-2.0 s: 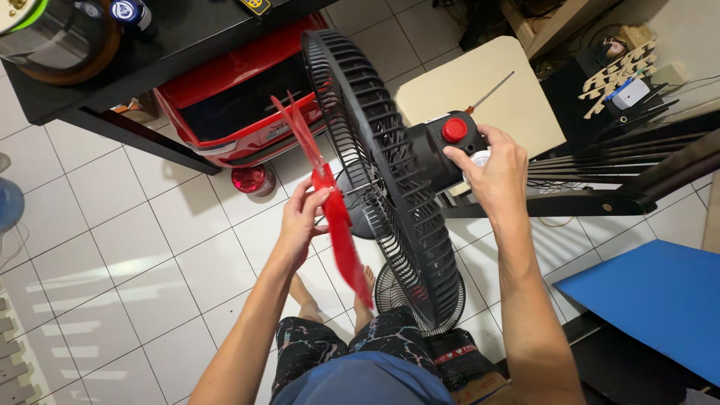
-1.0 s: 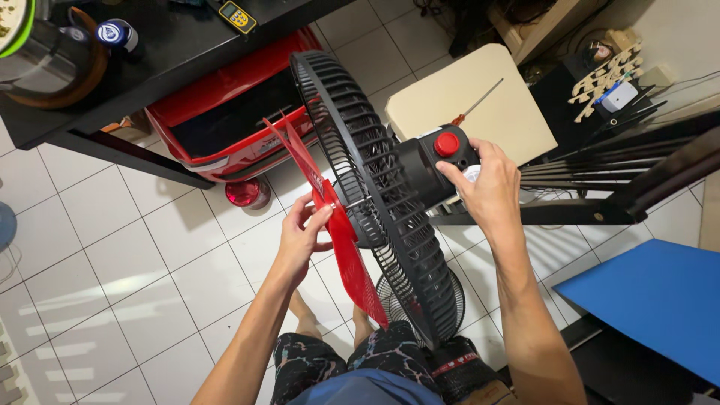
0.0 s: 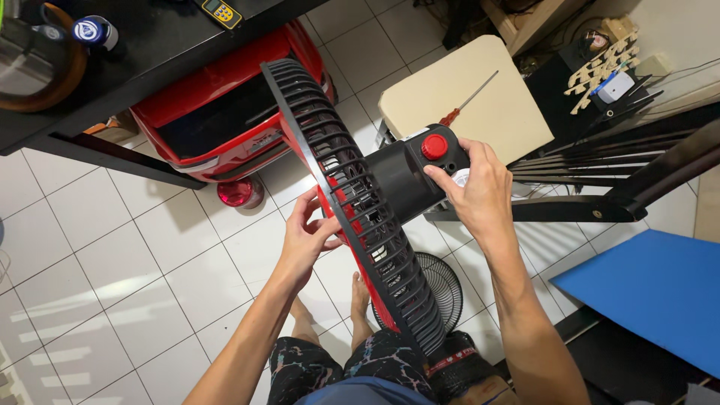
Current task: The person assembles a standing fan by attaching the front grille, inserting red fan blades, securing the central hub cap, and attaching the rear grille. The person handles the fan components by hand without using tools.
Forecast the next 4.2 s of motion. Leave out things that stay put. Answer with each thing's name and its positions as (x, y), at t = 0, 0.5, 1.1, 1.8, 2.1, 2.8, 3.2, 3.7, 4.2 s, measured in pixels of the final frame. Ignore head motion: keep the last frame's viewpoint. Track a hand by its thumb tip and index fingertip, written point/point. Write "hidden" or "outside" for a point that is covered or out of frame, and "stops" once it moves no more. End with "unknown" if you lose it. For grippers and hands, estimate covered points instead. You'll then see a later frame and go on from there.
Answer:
red fan blade: (336, 209) (337, 200) (345, 214) (329, 204) (326, 204) (326, 209) (328, 209) (322, 208) (329, 199)
white hub cap: (460, 179) (466, 184) (470, 188) (389, 309) (350, 368) hidden hidden hidden hidden
left hand: (340, 218)/(323, 185) (342, 227)/(327, 187) (339, 209)/(334, 191) (339, 229)/(315, 176) (327, 219)/(313, 182) (328, 228)/(314, 178) (337, 234)/(316, 175) (333, 235)/(314, 175) (338, 232)/(326, 176)
right hand: (427, 168)/(460, 144) (431, 171)/(465, 146) (435, 175)/(468, 148) outside/(425, 383) (334, 349)/(352, 327) (326, 383)/(331, 367) (342, 337)/(343, 317) (346, 240)/(355, 218) (344, 240)/(356, 214)

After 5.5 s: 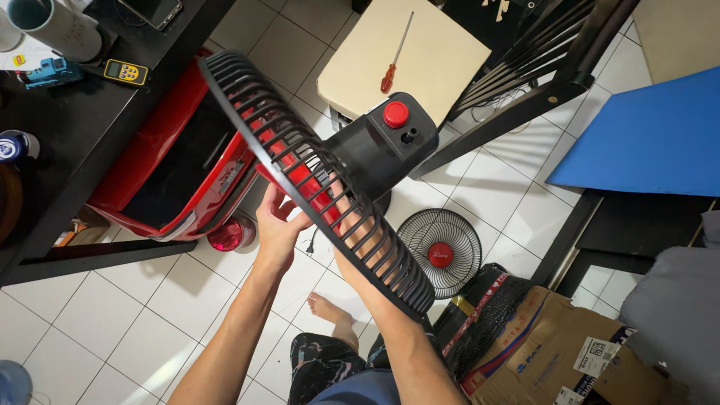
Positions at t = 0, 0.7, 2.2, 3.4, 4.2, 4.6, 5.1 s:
left hand: (316, 210)/(301, 178) (309, 205)/(300, 175) (314, 207)/(311, 184) (310, 199)/(286, 168) (315, 189)/(301, 168) (314, 186)/(305, 167) (307, 193)/(296, 172)
right hand: (335, 230)/(341, 187) (342, 228)/(340, 180) (340, 236)/(348, 203) (418, 225)/(420, 212) (402, 182)/(356, 116) stops

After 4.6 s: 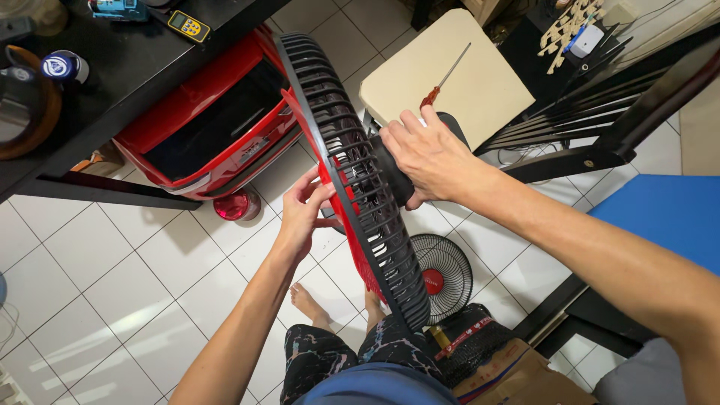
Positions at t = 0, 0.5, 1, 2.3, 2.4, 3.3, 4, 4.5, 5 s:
red fan blade: (335, 191) (326, 195) (318, 195) (339, 192) (337, 192) (310, 193) (316, 197) stops
left hand: (332, 187)/(328, 164) (323, 192)/(318, 167) (313, 185)/(319, 181) (330, 182)/(332, 175) (329, 185)/(329, 170) (308, 192)/(314, 186) (319, 196)/(310, 177) (323, 195)/(317, 182) (318, 190)/(327, 186)
right hand: (418, 205)/(392, 133) (418, 206)/(393, 132) (419, 204)/(396, 129) (420, 206)/(394, 129) (419, 207)/(392, 129) (423, 206)/(397, 127) (425, 208)/(399, 128) (426, 204)/(407, 132) (427, 202)/(406, 130)

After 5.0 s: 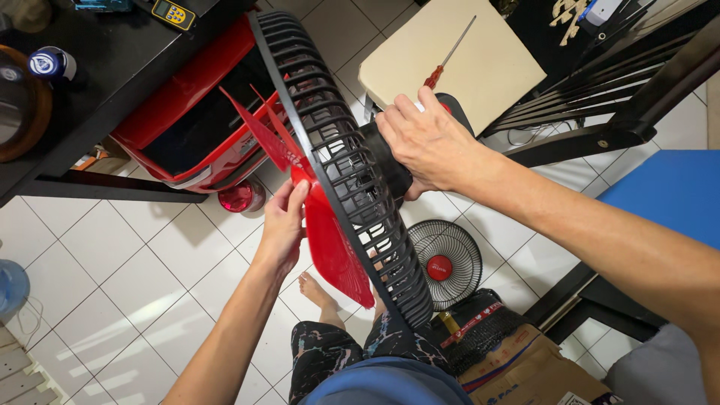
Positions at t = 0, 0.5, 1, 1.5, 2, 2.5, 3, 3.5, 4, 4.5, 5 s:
red fan blade: (306, 186) (316, 192) (298, 195) (305, 190) (313, 190) (309, 184) (294, 195) (298, 192) (297, 191) (296, 190) (322, 188)
left hand: (304, 181)/(316, 177) (317, 188)/(299, 158) (304, 198)/(304, 184) (307, 192)/(303, 167) (311, 188)/(295, 161) (318, 200)/(290, 162) (286, 208)/(296, 194) (285, 197)/(282, 183) (285, 191)/(294, 186) (288, 181)/(302, 179) (321, 188)/(317, 166)
right hand: (417, 192)/(394, 117) (414, 192)/(396, 121) (410, 198)/(381, 117) (409, 196)/(383, 119) (410, 194)/(387, 118) (408, 196)/(387, 117) (404, 200)/(384, 117) stops

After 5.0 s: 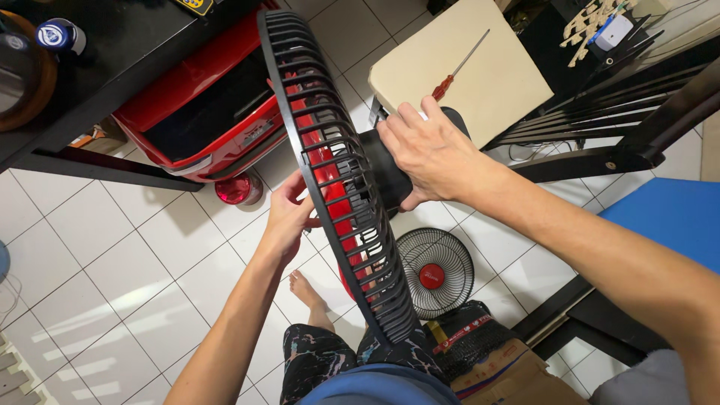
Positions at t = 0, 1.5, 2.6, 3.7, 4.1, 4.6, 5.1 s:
red fan blade: (328, 187) (338, 184) (335, 206) (330, 194) (329, 195) (338, 208) (324, 195)
black standing fan with rear grille: (366, 173) (375, 187) stops
white hub cap: hidden (335, 348) hidden (370, 320) (365, 317) hidden hidden
left hand: (327, 187)/(324, 166) (325, 192)/(326, 187) (312, 207)/(309, 201) (335, 208)/(326, 186) (333, 192)/(329, 187) (327, 204)/(323, 199) (312, 206)/(307, 204)
right hand: (412, 208)/(390, 121) (308, 328)/(311, 315) (319, 323)/(357, 290) (357, 292)/(392, 268) (353, 290)/(389, 269) (341, 309)/(382, 288) (300, 325)/(356, 281)

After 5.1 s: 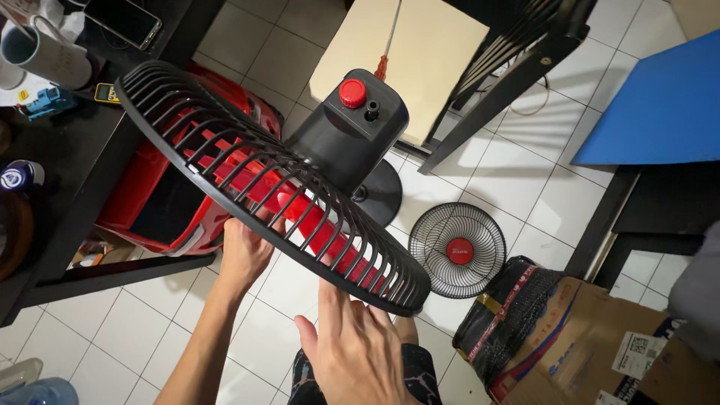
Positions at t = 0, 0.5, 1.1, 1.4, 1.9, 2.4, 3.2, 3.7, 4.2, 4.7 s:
red fan blade: (273, 194) (276, 194) (278, 194) (282, 197) (296, 173) (299, 169) (290, 168) (267, 214) stops
black standing fan with rear grille: (306, 169) (306, 169) (306, 169) (306, 169) (306, 169) (331, 147) (341, 151) stops
white hub cap: hidden hidden hidden hidden hidden hidden (431, 132) (273, 269) (280, 239) (290, 224)
left hand: (282, 218)/(279, 219) (281, 213)/(280, 219) (281, 215)/(281, 222) (284, 215)/(283, 220) (296, 198)/(292, 186) (311, 197)/(300, 183) (305, 197)/(302, 189) (252, 280)/(247, 251) (270, 254)/(266, 227) (296, 238)/(281, 217)
right hand: (303, 328)/(334, 260) (318, 331)/(343, 270) (340, 337)/(363, 281) (343, 344)/(366, 282) (398, 149)/(372, 89) (397, 136)/(338, 104) (379, 138)/(384, 86) (282, 225)/(269, 251) (298, 231)/(299, 228) (295, 265)/(293, 255)

